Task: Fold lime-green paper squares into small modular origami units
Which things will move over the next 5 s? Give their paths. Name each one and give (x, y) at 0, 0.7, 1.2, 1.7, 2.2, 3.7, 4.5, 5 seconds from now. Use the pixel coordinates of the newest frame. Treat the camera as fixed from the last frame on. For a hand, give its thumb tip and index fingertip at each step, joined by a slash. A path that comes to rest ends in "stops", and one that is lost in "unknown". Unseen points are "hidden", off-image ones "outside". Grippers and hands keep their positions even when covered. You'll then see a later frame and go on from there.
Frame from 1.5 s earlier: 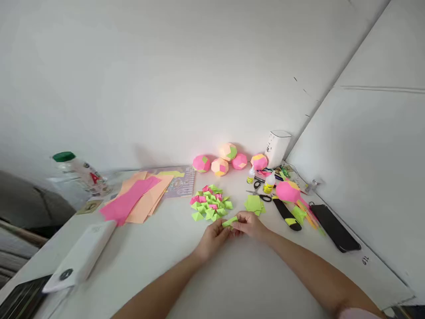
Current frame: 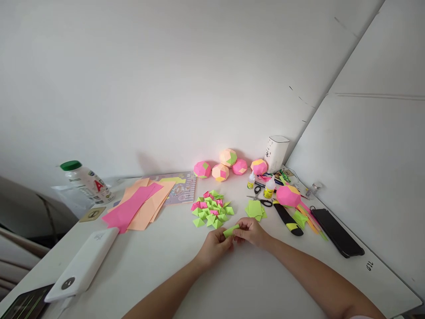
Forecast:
left hand: (235, 236)/(233, 242) (234, 239)/(232, 244) (233, 235)/(230, 242) (236, 236)/(232, 241) (231, 232)/(227, 238) (229, 228)/(231, 231) (225, 223)/(225, 228) (229, 226)/(230, 234)
right hand: (233, 232)/(235, 232) (236, 240)/(234, 239) (238, 232)/(239, 232) (233, 237)/(232, 236) (238, 230)/(237, 231) (232, 233)/(232, 236) (232, 239)/(232, 230) (232, 236)/(232, 236)

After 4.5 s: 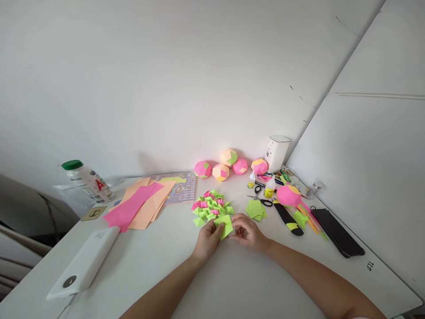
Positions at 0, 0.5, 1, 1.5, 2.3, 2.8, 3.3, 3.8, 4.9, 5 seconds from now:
lime-green paper square: (224, 226) (228, 228) (230, 227) (230, 225) (230, 225) (230, 226) stops
left hand: (225, 223)/(225, 228) (229, 225)/(230, 233) (229, 226)/(234, 236) (233, 232)/(234, 234) (232, 231)/(232, 235) (232, 230)/(234, 231) (233, 230)/(234, 232) (232, 229)/(231, 236) (232, 238)/(229, 241) (232, 235)/(229, 240)
right hand: (233, 239)/(232, 229) (232, 235)/(232, 235) (233, 231)/(234, 234) (233, 230)/(237, 232) (234, 229)/(237, 231) (232, 229)/(234, 228) (233, 227)/(235, 233) (233, 227)/(235, 233) (236, 236)/(235, 237) (237, 235)/(236, 235)

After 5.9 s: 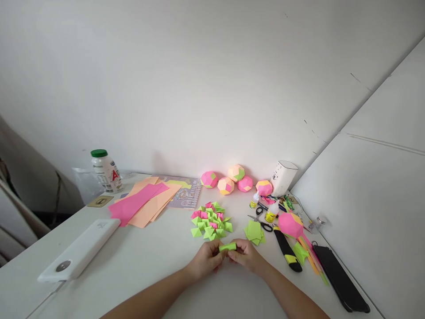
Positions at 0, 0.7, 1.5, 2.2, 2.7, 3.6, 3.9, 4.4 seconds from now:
left hand: (228, 251)/(223, 256) (225, 251)/(221, 253) (226, 242)/(215, 244) (228, 244)/(228, 244) (228, 250)/(220, 250) (228, 255)/(235, 246) (227, 256)/(235, 244) (230, 253)/(234, 245)
right hand: (229, 253)/(229, 254) (232, 247)/(231, 252) (232, 247)/(232, 254) (231, 247)/(231, 243) (230, 248)/(233, 251) (230, 253)/(235, 258) stops

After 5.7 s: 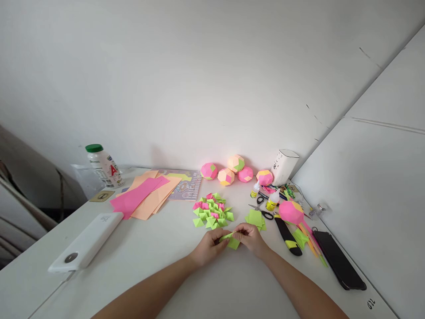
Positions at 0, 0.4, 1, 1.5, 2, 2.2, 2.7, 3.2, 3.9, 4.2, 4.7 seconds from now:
left hand: (230, 239)/(236, 235) (230, 242)/(235, 235) (230, 241)/(234, 234) (231, 238)/(231, 234) (231, 236)/(229, 234) (230, 235)/(228, 237) (230, 235)/(226, 239) (229, 236)/(225, 239) (225, 231)/(223, 234) (230, 238)/(227, 241) (227, 237)/(223, 239)

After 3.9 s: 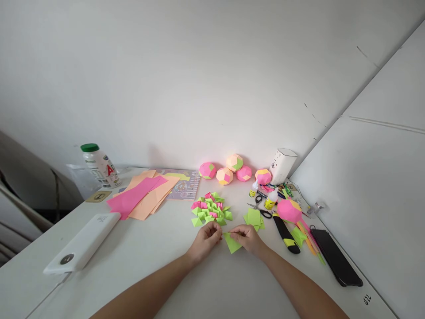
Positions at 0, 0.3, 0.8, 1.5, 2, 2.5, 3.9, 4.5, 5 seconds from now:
lime-green paper square: (232, 243) (232, 245) (230, 244) (227, 243) (229, 243) (231, 237) (224, 235) stops
left hand: (223, 230)/(221, 233) (228, 237)/(225, 240) (226, 236)/(221, 238) (226, 235)/(222, 237) (227, 234)/(222, 237) (222, 225)/(218, 232) (223, 228)/(222, 226) (226, 233)/(227, 225) (227, 236)/(227, 223)
right hand: (230, 234)/(227, 235) (230, 237)/(227, 239) (234, 236)/(234, 239) (234, 233)/(236, 236) (231, 233)/(232, 237) (235, 228)/(237, 232) (230, 236)/(228, 225) (230, 235)/(232, 232) (230, 236)/(234, 238)

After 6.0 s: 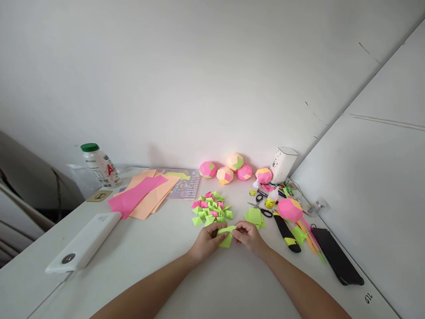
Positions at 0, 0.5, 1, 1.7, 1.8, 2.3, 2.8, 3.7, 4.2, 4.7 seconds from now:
left hand: (228, 233)/(228, 228) (228, 234)/(230, 229) (230, 234)/(230, 238) (230, 235)/(234, 237) (230, 235)/(234, 238) (230, 236)/(234, 240) (230, 234)/(237, 231) (230, 235)/(236, 237) (230, 234)/(235, 240) (230, 236)/(233, 244)

